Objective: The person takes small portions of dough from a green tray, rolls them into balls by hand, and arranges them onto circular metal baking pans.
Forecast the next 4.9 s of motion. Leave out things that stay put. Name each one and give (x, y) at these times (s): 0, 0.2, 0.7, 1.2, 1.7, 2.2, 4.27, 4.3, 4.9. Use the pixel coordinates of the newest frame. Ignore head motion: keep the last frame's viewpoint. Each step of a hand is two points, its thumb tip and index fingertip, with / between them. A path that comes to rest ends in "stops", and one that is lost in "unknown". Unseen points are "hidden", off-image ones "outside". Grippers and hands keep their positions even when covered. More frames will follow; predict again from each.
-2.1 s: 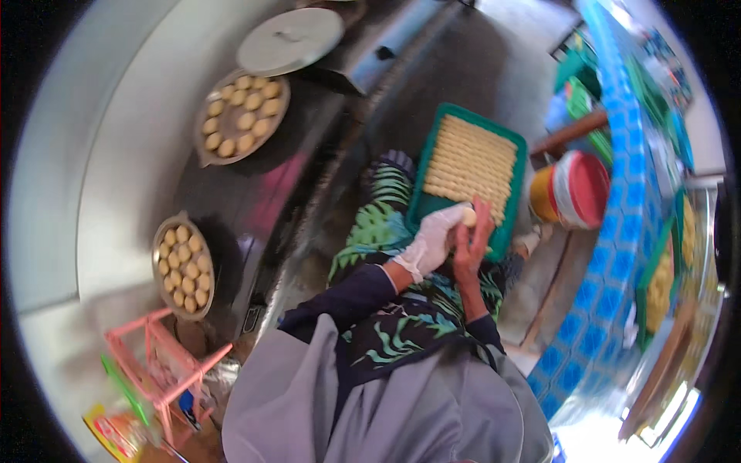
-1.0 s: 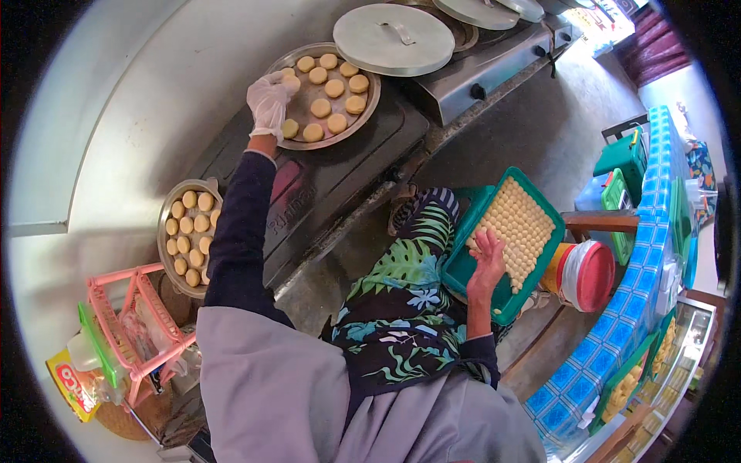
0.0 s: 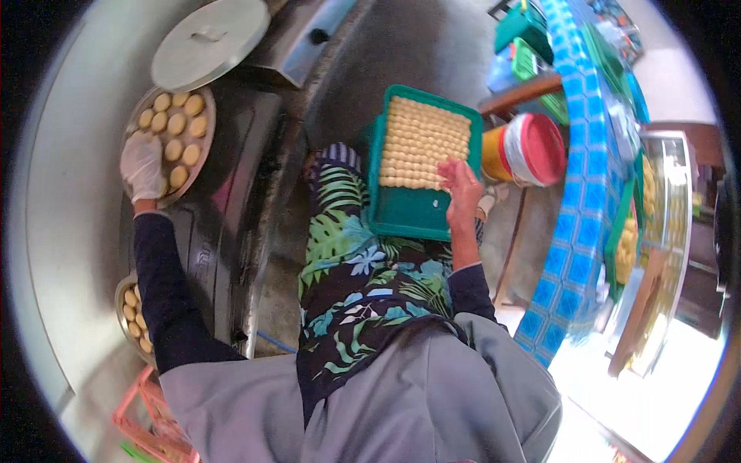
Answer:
small pale dough portion: hidden hidden (455, 187) (436, 193) (415, 200) (415, 204) (407, 197) (410, 198) (412, 202)
left hand: (157, 134)/(150, 134) (159, 124)/(153, 119) (400, 197)/(398, 190) (406, 212)/(406, 203) (407, 215)/(412, 200) (406, 220)/(413, 208) (409, 222)/(410, 197) (412, 222)/(414, 197) (411, 230)/(410, 203)
right hand: (460, 166)/(449, 162) (477, 191)/(477, 184) (458, 201)/(459, 195) (436, 207)/(437, 204) (415, 203)/(419, 201) (429, 203)/(422, 189) (436, 204)/(432, 191) (453, 205)/(449, 191) (616, 249)/(627, 255)

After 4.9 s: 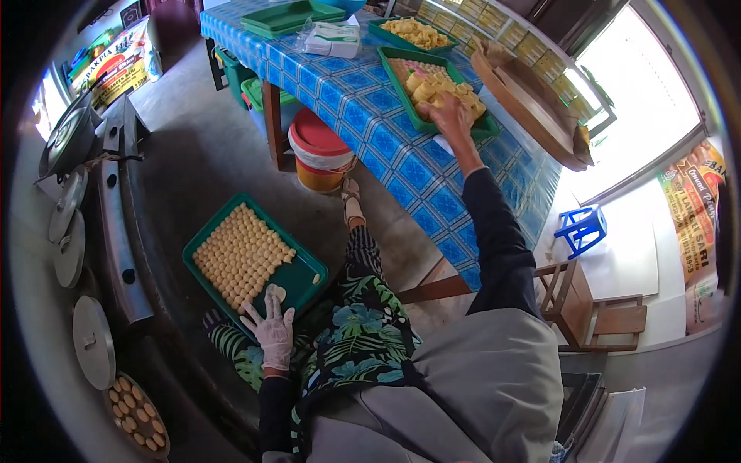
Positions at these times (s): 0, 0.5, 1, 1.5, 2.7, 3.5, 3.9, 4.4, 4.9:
left hand: (291, 312)/(272, 299) (269, 310)/(269, 312) (272, 302)/(270, 306) (268, 296)/(265, 296) (260, 287)/(259, 280) (259, 295)/(263, 282) (276, 306)/(262, 274) (278, 298)/(262, 283) (272, 294)/(270, 282)
right hand: (421, 106)/(440, 92) (431, 89)/(445, 78) (278, 285)/(269, 263) (278, 291)/(271, 285) (269, 276)/(267, 278) (280, 293)/(273, 286) (279, 295)/(276, 292) (285, 305)/(273, 291) (297, 269)/(278, 289)

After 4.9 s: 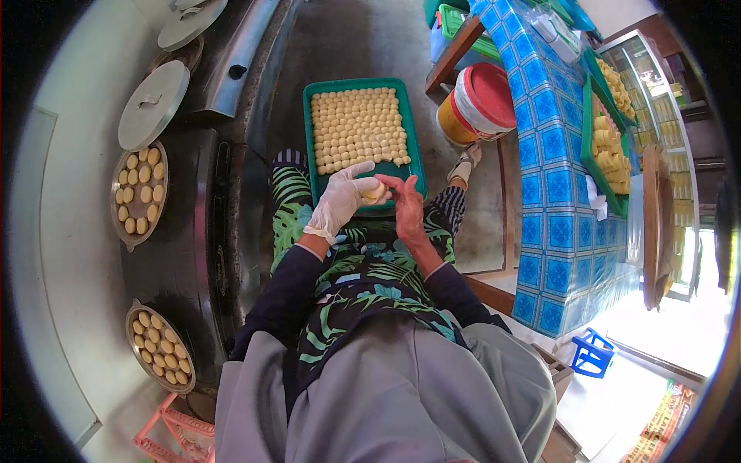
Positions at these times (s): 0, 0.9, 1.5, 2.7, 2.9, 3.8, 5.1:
left hand: (374, 178)/(375, 167) (363, 181)/(368, 178) (369, 188)/(369, 185) (377, 190)/(376, 178) (376, 191)/(373, 178) (357, 180)/(361, 175) (363, 183)/(368, 177)
right hand: (413, 177)/(378, 179) (386, 175)/(375, 173) (379, 195)/(381, 189) (384, 200)/(386, 190) (382, 201)/(382, 192) (390, 179)/(391, 172) (377, 194)/(372, 183)

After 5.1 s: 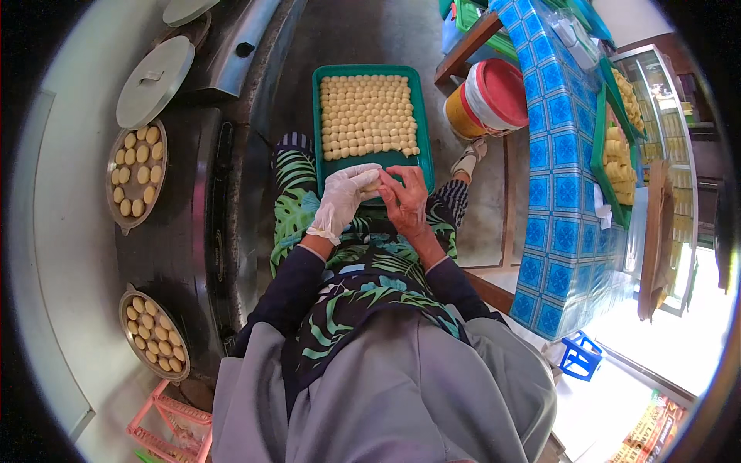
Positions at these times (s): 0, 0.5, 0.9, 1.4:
small pale dough portion: (374, 182) (378, 170) stops
left hand: (372, 171)/(377, 166) (363, 148)/(380, 143) (370, 158)/(381, 147) (364, 153)/(381, 147)
right hand: (386, 184)/(382, 172) (411, 159)/(387, 134) (383, 176)/(409, 138) (371, 183)/(403, 140)

